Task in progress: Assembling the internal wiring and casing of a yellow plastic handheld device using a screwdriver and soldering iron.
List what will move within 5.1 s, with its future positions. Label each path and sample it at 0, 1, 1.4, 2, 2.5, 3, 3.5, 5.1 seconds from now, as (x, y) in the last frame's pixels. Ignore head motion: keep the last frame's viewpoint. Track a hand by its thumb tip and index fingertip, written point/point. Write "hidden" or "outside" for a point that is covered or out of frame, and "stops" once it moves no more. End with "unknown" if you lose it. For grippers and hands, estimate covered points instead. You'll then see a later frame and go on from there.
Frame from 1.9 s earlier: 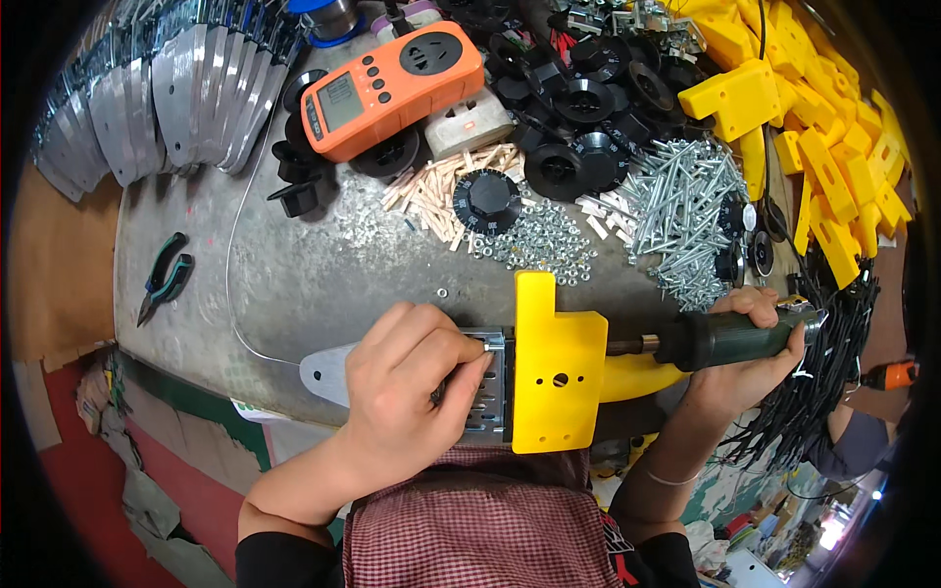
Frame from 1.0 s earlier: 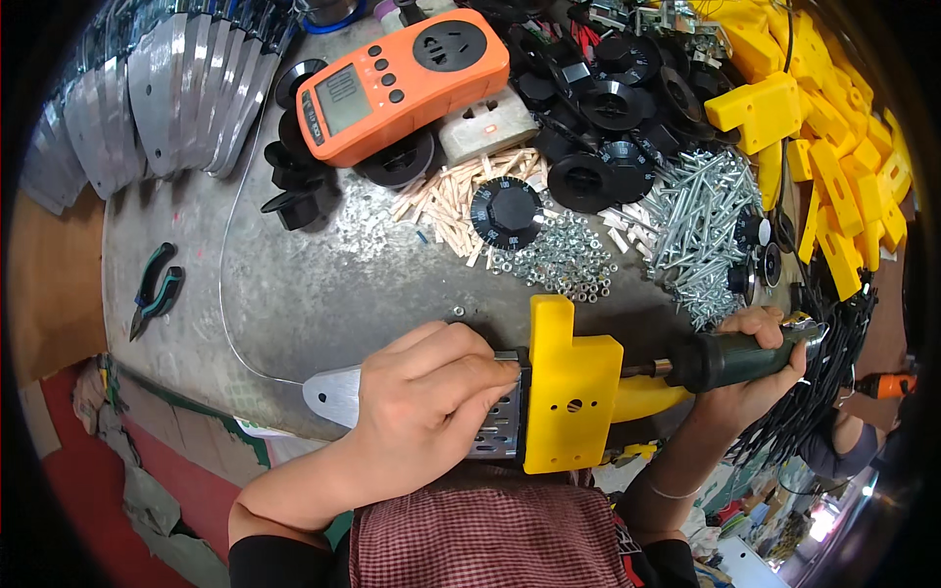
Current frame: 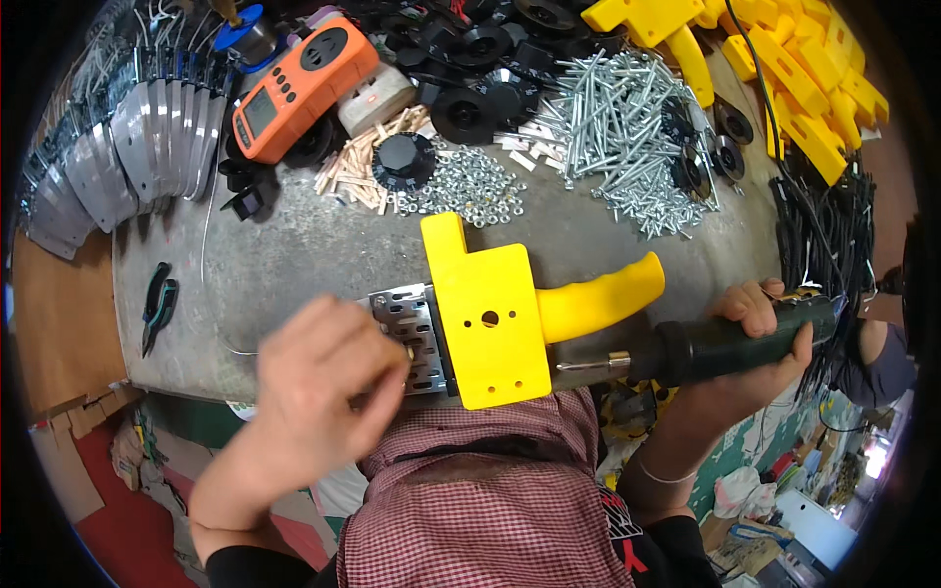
yellow device casing with metal heating plate: (470, 325) (476, 332) (482, 335) (478, 333) (428, 333) stops
dark green electric screwdriver: (726, 344) (711, 346) (721, 357) (795, 261) (815, 254) stops
small steel nut: (410, 353) (449, 394) (451, 391) hidden hidden hidden hidden hidden
left hand: (385, 354)/(378, 356) (433, 399)/(432, 386) (438, 401)/(437, 394) (413, 400)/(391, 319) (379, 392)/(341, 298) (401, 407)/(365, 305) (405, 406)/(370, 312) (396, 398)/(363, 312)
right hand: (809, 326)/(781, 288) (791, 330)/(765, 302) (798, 335)/(774, 306) (802, 311)/(821, 276) (559, 276)/(575, 279) (465, 15)/(490, 16) (473, 2)/outside (464, 46)/(473, 34)

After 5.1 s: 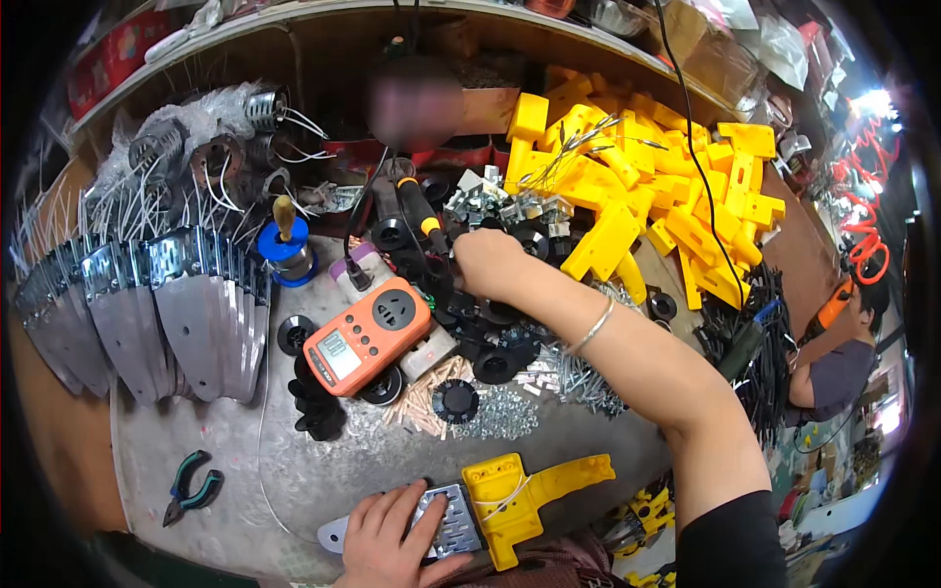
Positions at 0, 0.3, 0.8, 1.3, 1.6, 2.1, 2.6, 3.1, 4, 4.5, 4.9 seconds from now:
yellow device casing with metal heating plate: (487, 512) (489, 510) (491, 508) (493, 508) (493, 510) (498, 502) (491, 505) (493, 505) (514, 544) (498, 515) (508, 544)
green indicator light with red and black wires: hidden (482, 254) (500, 469) (492, 475) (475, 477) (489, 469) (482, 471) (484, 471) outside outside outside
red indicator light with red and black wires: hidden (483, 260) (533, 472) (524, 470) (518, 468) (529, 463) (520, 468) (516, 471) (520, 583) (506, 554) (470, 569)
left hand: (464, 556)/(438, 502) (471, 557)/(442, 502) (475, 555)/(438, 495) (476, 557)/(448, 499) (475, 556)/(448, 497) (521, 553)/(501, 516) (509, 553)/(462, 483) (513, 555)/(462, 480) (524, 563)/(492, 529) (500, 541)/(492, 492) (523, 559)/(504, 515)
right hand: (465, 283)/(468, 268) (492, 297)/(507, 296) (512, 478)/(503, 464) (511, 478)/(501, 467) (517, 465)/(514, 453) (539, 450)/(539, 458) (522, 470)/(517, 462) (540, 480)/(517, 464) (584, 536)/(598, 531) (581, 518)/(589, 508) (581, 537)/(598, 530)

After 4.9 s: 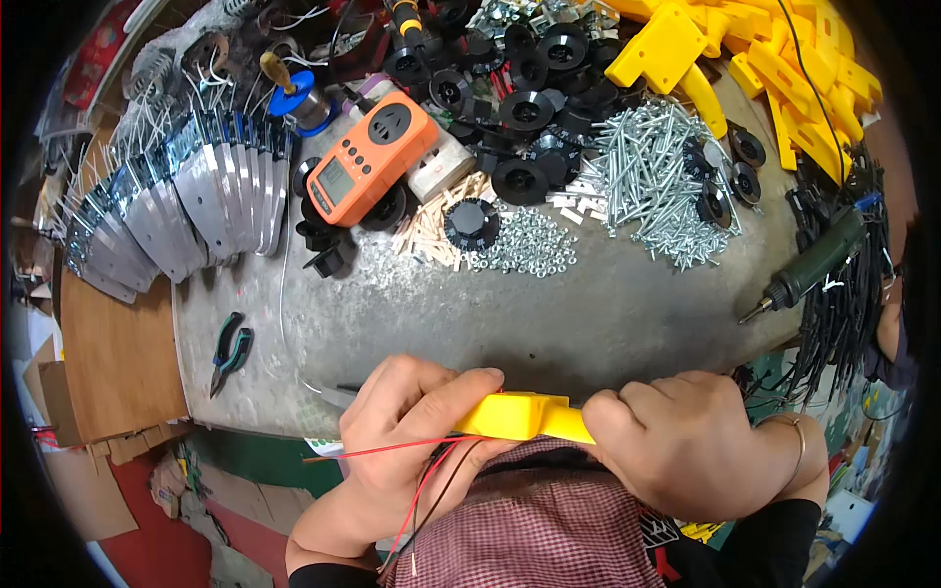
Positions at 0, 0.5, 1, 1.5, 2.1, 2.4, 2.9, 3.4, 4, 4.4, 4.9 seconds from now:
yellow device casing with metal heating plate: (497, 416) (501, 450) (504, 382) (495, 389) (524, 384) (527, 387) (505, 384) stops
green indicator light with red and black wires: (434, 467) (474, 469) (479, 324) (469, 335) (459, 309) (456, 309) (481, 320) (455, 311) (473, 317) (470, 317) (460, 313)
red indicator light with red and black wires: (441, 440) (510, 480) (520, 314) (511, 306) (499, 297) (494, 293) (517, 317) stops
left hand: (511, 441)/(490, 373) (490, 493)/(455, 448) (475, 338)/(479, 298) (477, 355)/(447, 273) (537, 345)/(541, 324) (539, 342)/(543, 326) (495, 362)/(490, 350) (507, 362)/(509, 351) (504, 369)/(509, 352) (504, 372)/(502, 361) (507, 373)/(510, 360)
right hand: (599, 430)/(618, 426) (610, 481)/(610, 455) (581, 360)/(598, 352) (519, 353)/(513, 340) (577, 332)/(575, 320) (593, 330)/(585, 320) (557, 364)/(558, 357) (558, 378)/(543, 362) (546, 355)/(552, 349) (532, 370)/(541, 366) (534, 355)/(545, 339)

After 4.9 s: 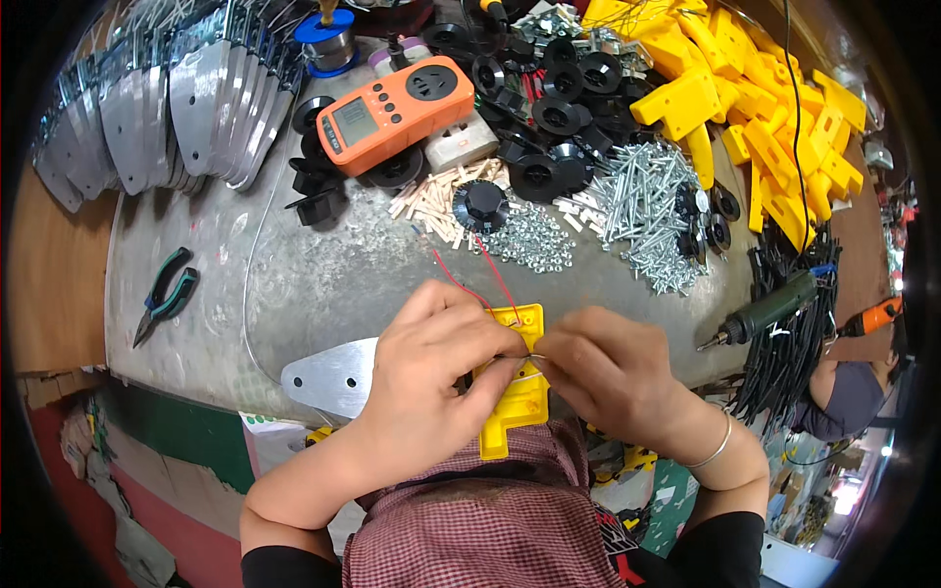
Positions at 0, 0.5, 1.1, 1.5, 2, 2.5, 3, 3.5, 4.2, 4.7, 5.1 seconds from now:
yellow device casing with metal heating plate: (497, 376) (494, 377) (487, 376) (491, 377) (492, 368) (499, 369) (496, 366) (489, 375) (481, 343) stops
green indicator light with red and black wires: (470, 293) (449, 279) (479, 303) (471, 330) (485, 330) (490, 330) (489, 327) (485, 335) hidden hidden hidden
black power cord: hidden hidden hidden hidden hidden hidden hidden hidden hidden (821, 305) (863, 325)
left hand: (498, 365)/(511, 350) (502, 360)/(513, 347) (455, 331)/(441, 315) (439, 347)/(431, 331) (495, 393)/(521, 379) (510, 407)/(528, 386) (497, 397)/(525, 384) (497, 410)/(521, 388) (443, 445)/(404, 352) (379, 397)/(343, 298) (467, 445)/(447, 353)
right hand: (537, 348)/(546, 334) (542, 354)/(549, 347) (535, 416)/(540, 398) (555, 390)/(563, 378) (556, 411)/(552, 394) (548, 395)/(545, 399) (537, 394)/(520, 418) (544, 402)/(534, 418) (776, 305)/(779, 302) (822, 295)/(827, 291) (864, 310)/(868, 301)

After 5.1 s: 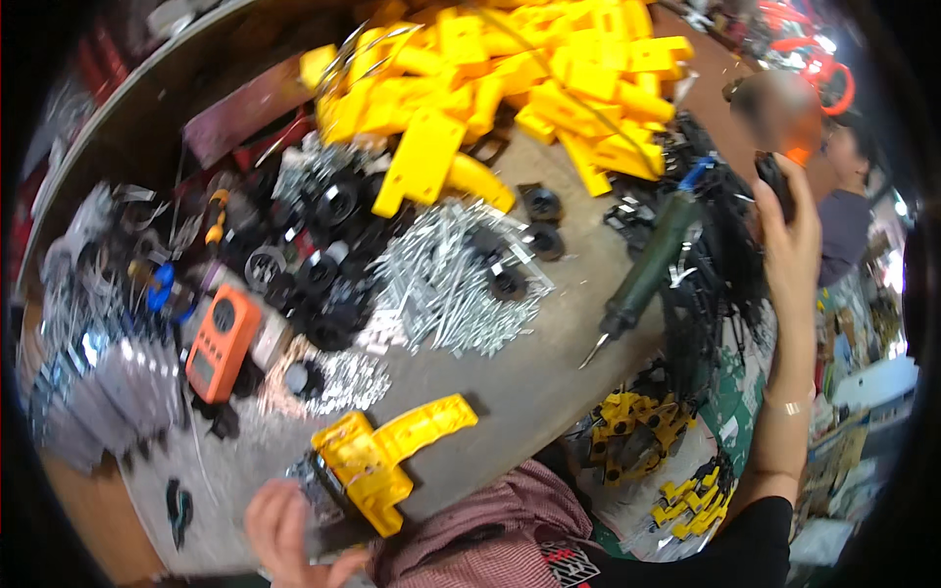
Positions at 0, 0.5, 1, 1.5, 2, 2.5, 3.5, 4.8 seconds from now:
black power cord: (773, 198) (625, 315) (556, 356) (544, 351) (535, 362) (527, 364) (529, 361) (535, 364)
small cream insulating sleeve: hidden hidden hidden (284, 382) (326, 429) (392, 489) (354, 483) (402, 492)
left hand: (379, 546)/(313, 496) (476, 523)/(474, 504) (470, 531)/(459, 519) (280, 397)/(279, 385) (298, 466)/(292, 459) (392, 495)/(387, 481) (350, 484)/(343, 476) (405, 497)/(395, 491)
right hand: (762, 184)/(764, 166) (631, 236)/(633, 190) (524, 516)/(512, 511) (437, 474)/(427, 467) (426, 469)/(424, 459) (413, 491)/(414, 480) (396, 484)/(413, 477) (425, 499)/(433, 488)

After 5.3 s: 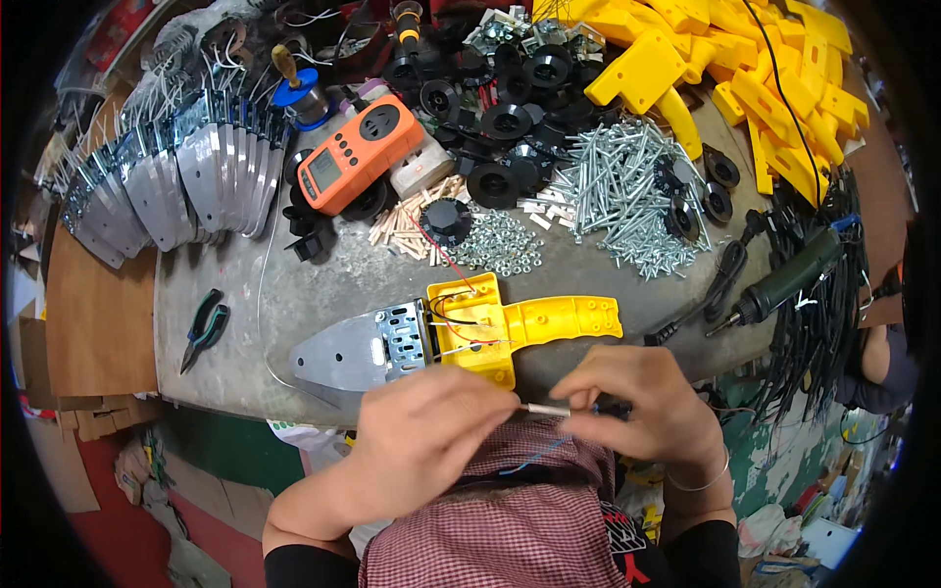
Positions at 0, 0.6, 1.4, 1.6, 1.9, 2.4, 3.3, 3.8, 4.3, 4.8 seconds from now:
yellow device casing with metal heating plate: (454, 332) (446, 344) (434, 341) (440, 344) (445, 345) (447, 343) (459, 344) (459, 351) (457, 351) (471, 341)
red indicator light with red and black wires: (468, 284) (468, 284) (468, 284) (468, 284) (468, 284) (468, 284) (468, 284) (468, 284) (471, 281) (545, 303)
black power cord: (709, 301) (702, 290) (681, 283) (676, 285) (680, 289) (681, 286) (690, 289) (695, 280) (707, 260) (719, 248)
small cream insulating sleeve: (547, 410) hidden hidden hidden hidden hidden (520, 374) stops
left hand: (505, 422)/(516, 404) (469, 355)/(478, 327) (475, 361)/(481, 344) (465, 361)/(470, 346) (466, 377)/(481, 357) (473, 372)/(482, 356) (467, 372)/(475, 353) (450, 376)/(461, 360) (461, 256)/(457, 240) (521, 310)/(529, 301)
right hand: (562, 424)/(572, 412) (534, 337)/(533, 333) (498, 344)/(508, 345) (494, 363)/(503, 344) (502, 370)/(503, 364) (502, 366)/(509, 359) (575, 429)/(560, 410) (628, 372)/(635, 357) (636, 364)/(646, 352) (587, 309)/(573, 292)

